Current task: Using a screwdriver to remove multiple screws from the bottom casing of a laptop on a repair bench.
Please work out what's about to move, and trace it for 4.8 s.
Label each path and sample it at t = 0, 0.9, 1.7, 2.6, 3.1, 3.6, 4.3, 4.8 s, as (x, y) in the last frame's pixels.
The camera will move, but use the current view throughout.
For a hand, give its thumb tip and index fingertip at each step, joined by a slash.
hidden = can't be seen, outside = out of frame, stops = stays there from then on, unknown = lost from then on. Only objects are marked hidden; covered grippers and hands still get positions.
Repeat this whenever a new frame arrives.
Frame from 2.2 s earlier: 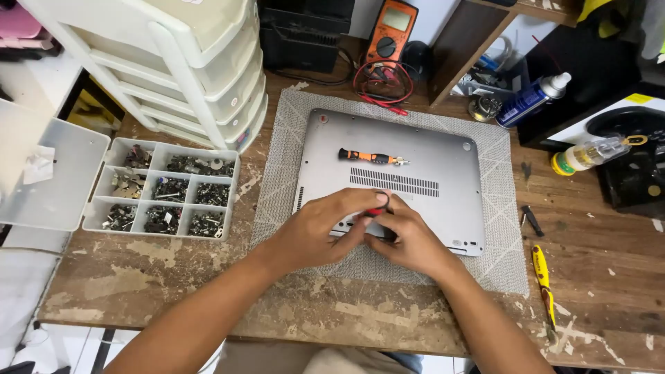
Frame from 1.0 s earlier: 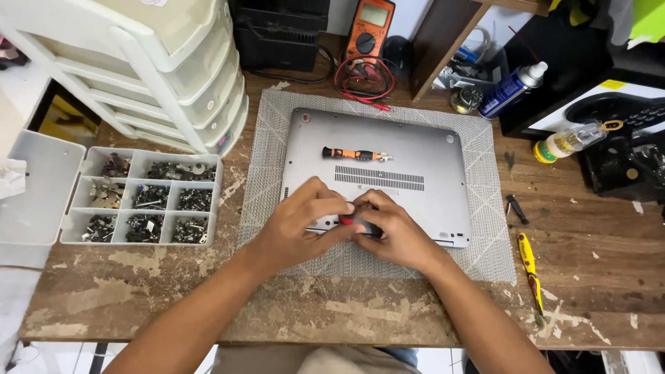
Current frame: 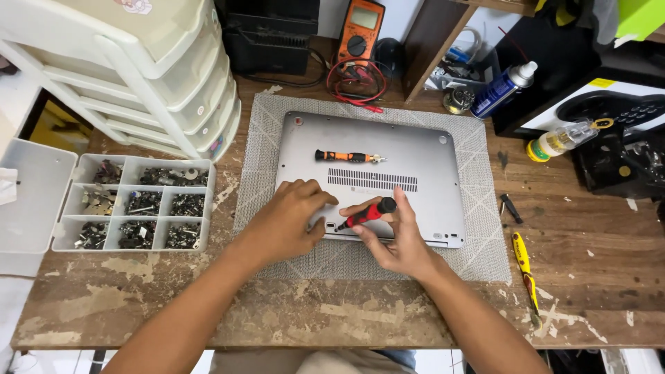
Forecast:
red and black screwdriver: (367, 214) (369, 218) (367, 214) (391, 200) (411, 181) (430, 172) (466, 156) (456, 163)
left hand: (317, 224)/(333, 206) (324, 236)/(332, 213) (324, 240)/(332, 212) (326, 244)/(336, 215) (345, 226)/(350, 215) (353, 206)/(360, 202) (375, 172)/(382, 143) (357, 161)/(370, 156)
right hand: (359, 226)/(395, 179) (368, 226)/(389, 208) (366, 224)/(389, 199) (395, 209)/(430, 178) (421, 183)/(466, 152) (438, 174)/(491, 143) (468, 157)/(521, 131) (452, 167)/(506, 136)

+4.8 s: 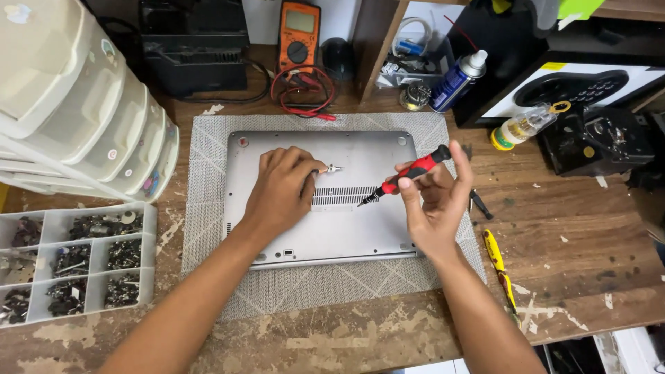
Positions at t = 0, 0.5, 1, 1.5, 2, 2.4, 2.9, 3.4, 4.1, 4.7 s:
red and black screwdriver: (407, 175) (400, 199) (408, 206) (431, 186) (403, 183) (403, 178) (387, 211) (369, 214) (360, 225) (364, 220)
silver laptop: (322, 195) (322, 195) (322, 195) (322, 195) (296, 184) (291, 183) stops
left hand: (309, 179)/(322, 172) (317, 185)/(325, 182) (370, 264)/(374, 233) (370, 258)/(381, 246) (347, 255)/(371, 255) (357, 251)/(376, 233) (342, 250)/(363, 206) (339, 248)/(360, 218) (339, 247)/(358, 221) (338, 253)/(358, 219)
right hand: (405, 178)/(455, 142) (391, 199)/(430, 165) (400, 203)/(423, 175) (431, 165)/(427, 141) (402, 168)/(398, 137) (406, 162)/(405, 124) (385, 216)/(414, 182) (364, 220)/(389, 189) (343, 234)/(352, 208) (354, 232)/(349, 211)

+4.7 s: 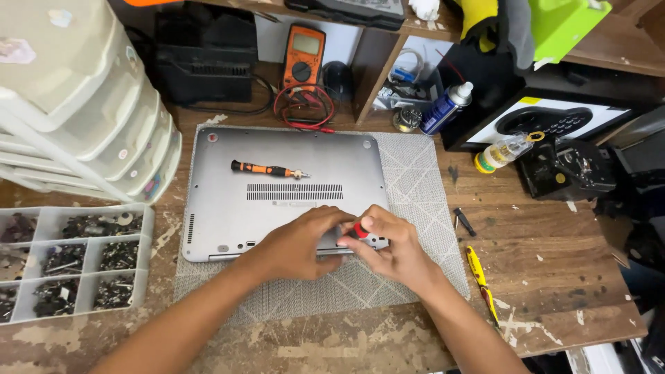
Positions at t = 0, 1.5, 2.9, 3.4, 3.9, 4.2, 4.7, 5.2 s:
left hand: (334, 260)/(354, 228) (369, 231)/(353, 235) (363, 245)/(359, 238) (352, 229)/(364, 237) (341, 236)/(364, 234) (339, 235)/(360, 227) (345, 226)/(355, 220) (360, 241)/(351, 227)
right hand: (349, 241)/(347, 220) (348, 238)/(352, 235) (343, 240)/(361, 244) (345, 241)/(354, 239) (347, 241)/(354, 237) (344, 240)/(344, 229) (344, 242)/(345, 225) (338, 242)/(351, 235)

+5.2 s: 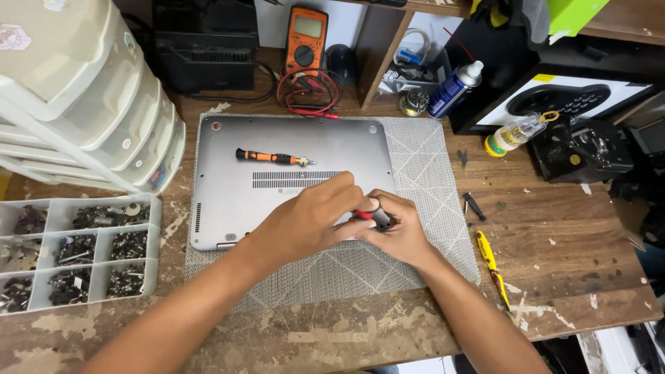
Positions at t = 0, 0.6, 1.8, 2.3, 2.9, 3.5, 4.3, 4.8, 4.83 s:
left hand: (369, 228)/(360, 214) (368, 230)/(383, 215) (364, 225)/(376, 213) (365, 221)/(381, 205) (370, 223)/(376, 206) (379, 236)/(383, 206) (368, 232)/(388, 207) (341, 235)/(397, 207) (341, 235)/(397, 207)
right hand: (346, 230)/(359, 222) (353, 230)/(358, 233) (352, 225)/(344, 229) (355, 223)/(342, 223) (351, 231)/(354, 218) (351, 231)/(347, 221) (353, 229)/(354, 214) (365, 223)/(367, 216) (365, 223)/(364, 215)

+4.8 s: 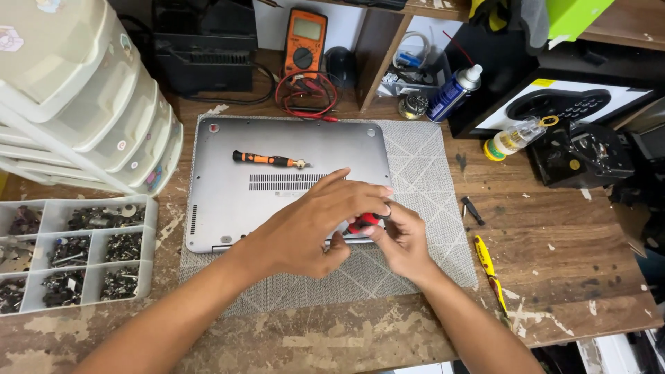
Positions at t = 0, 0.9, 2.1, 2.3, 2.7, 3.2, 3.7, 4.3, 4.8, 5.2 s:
left hand: (336, 240)/(393, 212) (338, 244)/(396, 224) (364, 231)/(389, 210) (368, 233)/(375, 209) (369, 228)/(377, 207) (362, 227)/(380, 192) (360, 237)/(381, 217) (345, 228)/(389, 194) (361, 218)/(381, 212) (372, 234)/(369, 217)
right hand: (362, 227)/(361, 219) (365, 242)/(374, 232) (346, 236)/(357, 229) (347, 236)/(358, 225) (350, 229)/(357, 222) (365, 230)/(368, 207) (364, 224)/(373, 214) (360, 223)/(367, 216) (354, 229)/(355, 221) (346, 235)/(351, 231)

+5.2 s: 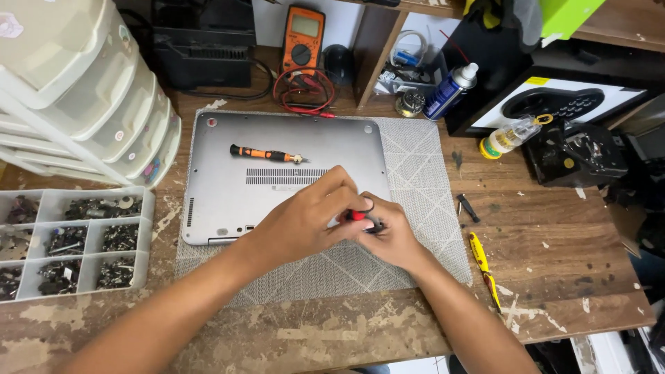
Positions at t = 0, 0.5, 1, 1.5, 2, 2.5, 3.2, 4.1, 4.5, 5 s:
red and black screwdriver: (356, 215) (351, 209) (353, 215) (351, 213) (353, 212) (353, 214) (361, 211) (360, 209) (364, 208) (397, 173)
left hand: (365, 226)/(362, 208) (361, 221)/(353, 204) (370, 227)/(368, 205) (373, 238)/(370, 205) (371, 233)/(373, 202) (363, 234)/(378, 202) (319, 224)/(318, 215) (317, 224)/(316, 223) (319, 225)/(317, 222) (332, 220)/(328, 206)
right hand: (340, 228)/(345, 225) (341, 233)/(339, 214) (345, 229)/(351, 215) (346, 227)/(347, 213) (354, 221)/(346, 203) (355, 225)/(373, 178) (354, 223)/(374, 191) (356, 222)/(374, 184) (363, 220)/(384, 182) (398, 177)/(439, 144)

